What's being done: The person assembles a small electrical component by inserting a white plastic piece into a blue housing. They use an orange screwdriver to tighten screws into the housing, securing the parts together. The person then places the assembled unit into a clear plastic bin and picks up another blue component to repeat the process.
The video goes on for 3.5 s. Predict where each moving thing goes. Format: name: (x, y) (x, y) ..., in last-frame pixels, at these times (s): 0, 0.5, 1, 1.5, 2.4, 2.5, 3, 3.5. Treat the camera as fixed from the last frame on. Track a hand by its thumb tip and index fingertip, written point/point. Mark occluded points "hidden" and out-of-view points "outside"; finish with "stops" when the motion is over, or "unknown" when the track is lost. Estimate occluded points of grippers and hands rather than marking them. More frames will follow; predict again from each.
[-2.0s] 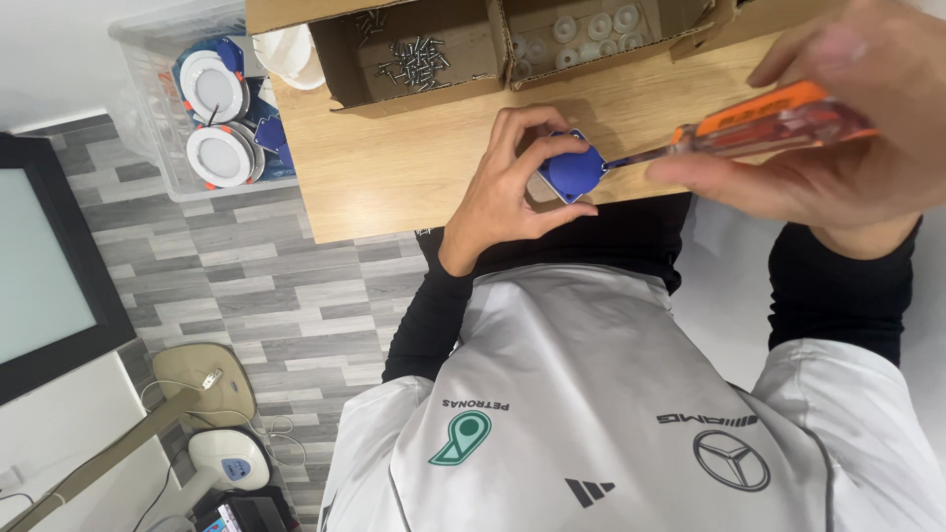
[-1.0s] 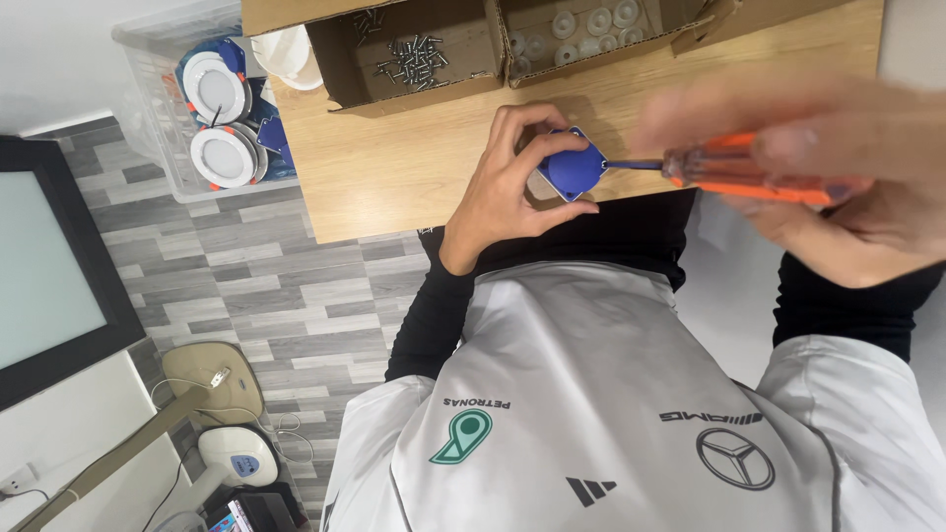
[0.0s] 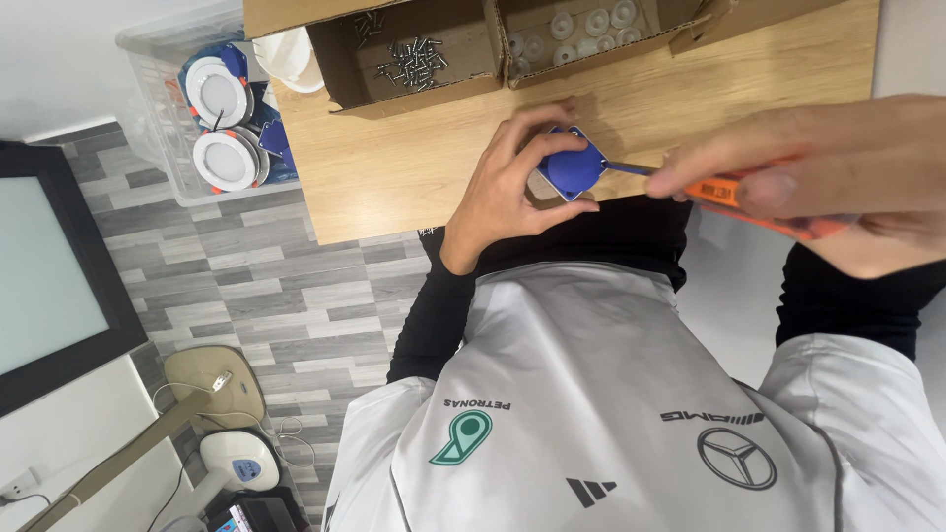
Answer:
orange-handled screwdriver: (724, 194) (731, 162) (713, 174) (714, 167) (700, 182) (696, 182) (687, 205) (694, 188)
right hand: (743, 197)/(667, 184) (667, 166)/(752, 122) (748, 174)/(727, 159) (648, 199)/(721, 112) (653, 198)/(695, 160) (637, 199)/(691, 147) (729, 207)/(691, 196) (625, 201)/(678, 157)

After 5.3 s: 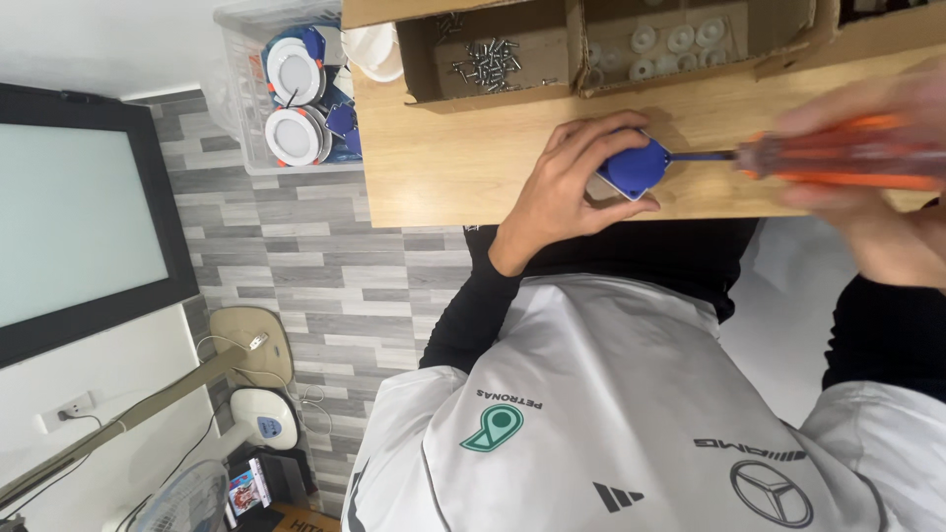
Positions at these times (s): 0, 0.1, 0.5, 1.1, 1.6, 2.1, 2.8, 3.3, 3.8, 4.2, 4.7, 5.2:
orange-handled screwdriver: (813, 155) (821, 132) (685, 43) (604, 28) (718, 42) (808, 106) (804, 148) (815, 158) (868, 192) (866, 184) (875, 163) (861, 155)
small metal screw: hidden hidden hidden hidden (495, 33) (532, 104) (536, 146) (557, 160) (622, 206) (661, 189) (681, 177) (678, 177)
left hand: (662, 207)/(645, 141) (660, 207)/(643, 140) (655, 202)/(642, 140) (648, 191)/(641, 138) (633, 206)/(621, 137) (520, 161)/(508, 115) (547, 152)/(546, 134) (556, 164)/(557, 150) (640, 234)/(644, 174) (630, 199)/(660, 150) (640, 205)/(665, 151) (649, 207)/(664, 149)
right hand: (790, 151)/(783, 132) (889, 135)/(827, 124) (698, 62)/(721, 11) (605, 48)/(638, 4) (763, 55)/(862, 1) outside/(894, 71) (930, 189)/(872, 117) outside/(904, 98) outside outside/(903, 119) (902, 194)/outside (773, 180)/(868, 105)

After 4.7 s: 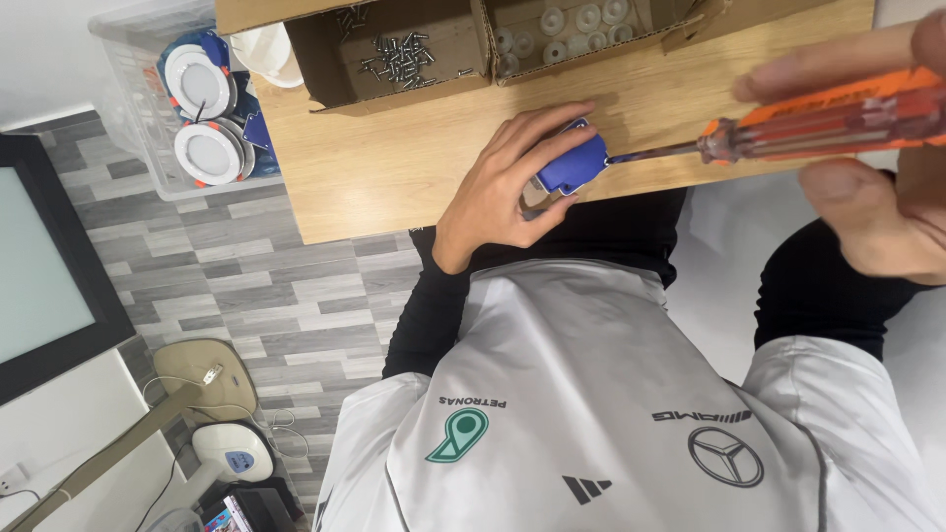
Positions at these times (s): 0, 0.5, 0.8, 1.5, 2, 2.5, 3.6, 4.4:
orange-handled screwdriver: (783, 129) (772, 120) (765, 129) (770, 136) (762, 176) (769, 160) (744, 170) (717, 178)
right hand: (812, 156)/(844, 59) (696, 152)/(772, 70) (699, 160)/(758, 93) (718, 126)/(770, 95) (787, 173)/(694, 139) (665, 193)/(755, 165) (705, 126)/(724, 45) (625, 182)/(767, 154)

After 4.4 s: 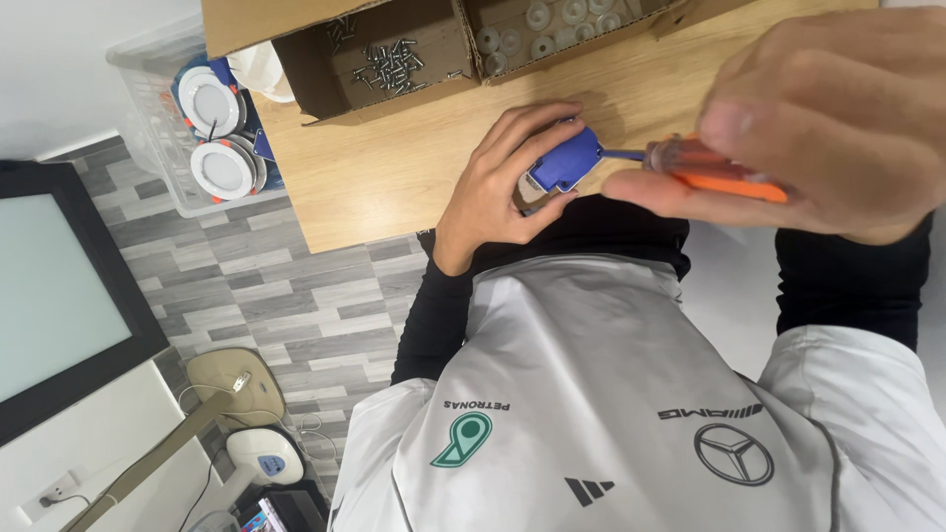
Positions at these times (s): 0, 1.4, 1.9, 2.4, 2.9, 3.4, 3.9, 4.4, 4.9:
orange-handled screwdriver: (698, 167) (688, 185) (696, 194) (705, 171) (772, 150) (584, 25) (492, 10) (495, 5) (559, 29)
blue socket housing: (563, 157) (564, 156) (567, 155) (565, 160) (563, 159) (551, 184) (551, 169) (546, 157) (543, 155)
small metal screw: (600, 151) (602, 150) (607, 147) (602, 154) (618, 151) hidden hidden hidden (558, 125)
left hand: (580, 188)/(579, 125) (581, 185)/(584, 123) (586, 185)/(585, 122) (582, 189)/(582, 126) (574, 187)/(571, 125) (587, 221)/(562, 147) (588, 210)/(562, 133) (589, 201)/(549, 118) (570, 197)/(528, 121)
right hand: (604, 176)/(748, 139) (582, 232)/(698, 145) (700, 197)/(723, 195) (599, 182)/(739, 118) (800, 181)/(765, 155) (605, 36)/outside (495, 23)/outside (500, 19)/outside (587, 57)/(656, 2)

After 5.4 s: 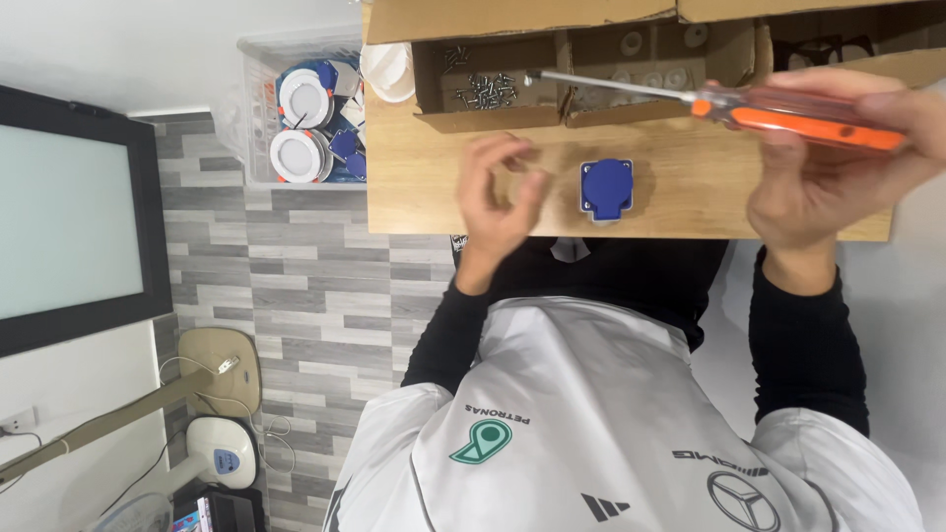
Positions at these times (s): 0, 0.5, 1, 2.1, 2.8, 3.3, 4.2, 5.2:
orange-handled screwdriver: (739, 108) (753, 213) (792, 248) (825, 224) (773, 182) (750, 195) (725, 231) (721, 225)
small metal screw: (529, 78) (529, 184) (529, 211) (638, 225) (626, 187) (626, 188) (627, 184) (628, 174)
left hand: (539, 172)/(530, 148) (535, 184)/(530, 173) (526, 211)/(524, 202) (601, 223)/(603, 169) (614, 221)/(624, 171) (620, 222)/(621, 173) stops
right hand: (779, 126)/(870, 104) (811, 239)/(910, 214) (874, 283)/outside (939, 233)/(902, 173) (794, 198)/(774, 140) (717, 209)/(788, 217) (752, 261)/(701, 213) (717, 253)/(679, 194)

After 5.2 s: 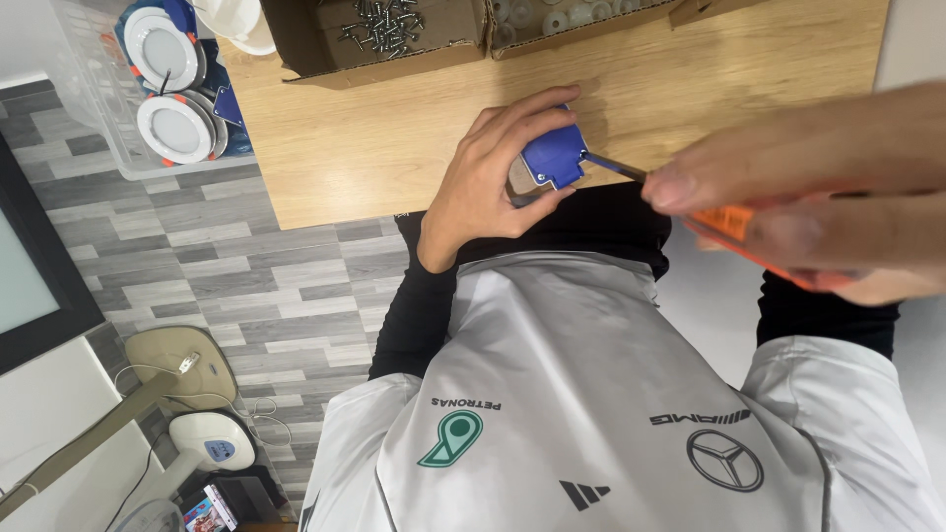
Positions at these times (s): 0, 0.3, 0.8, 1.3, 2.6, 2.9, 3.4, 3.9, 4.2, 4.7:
orange-handled screwdriver: (712, 219) (712, 197) (714, 237) (707, 200) (707, 200) (693, 205) (666, 195) (667, 182) (668, 193) hidden
blue socket housing: (553, 155) (552, 157) (552, 158) (553, 156) (553, 155) (553, 156) (550, 159) (552, 165) (555, 167) (553, 180)
small metal screw: (584, 155) (583, 156) (584, 158) (590, 156) (593, 156) (590, 155) (590, 174) (598, 202) (605, 234) hidden
left hand: (580, 183)/(573, 123) (580, 184)/(573, 124) (578, 184)/(574, 124) (578, 184)/(573, 124) (580, 184)/(575, 124) (580, 185)/(575, 123) (576, 188)/(569, 124) (580, 201)/(573, 131) (581, 203)/(574, 133) (585, 213)/(567, 143)
right hand: (709, 255)/(653, 177) (679, 233)/(728, 177) (711, 254)/(628, 169) (634, 220)/(734, 159) (690, 198)/(677, 186) (644, 151)/(623, 110) (680, 203)/(650, 202) (597, 202)/(644, 127) (648, 207)/(642, 154) unknown

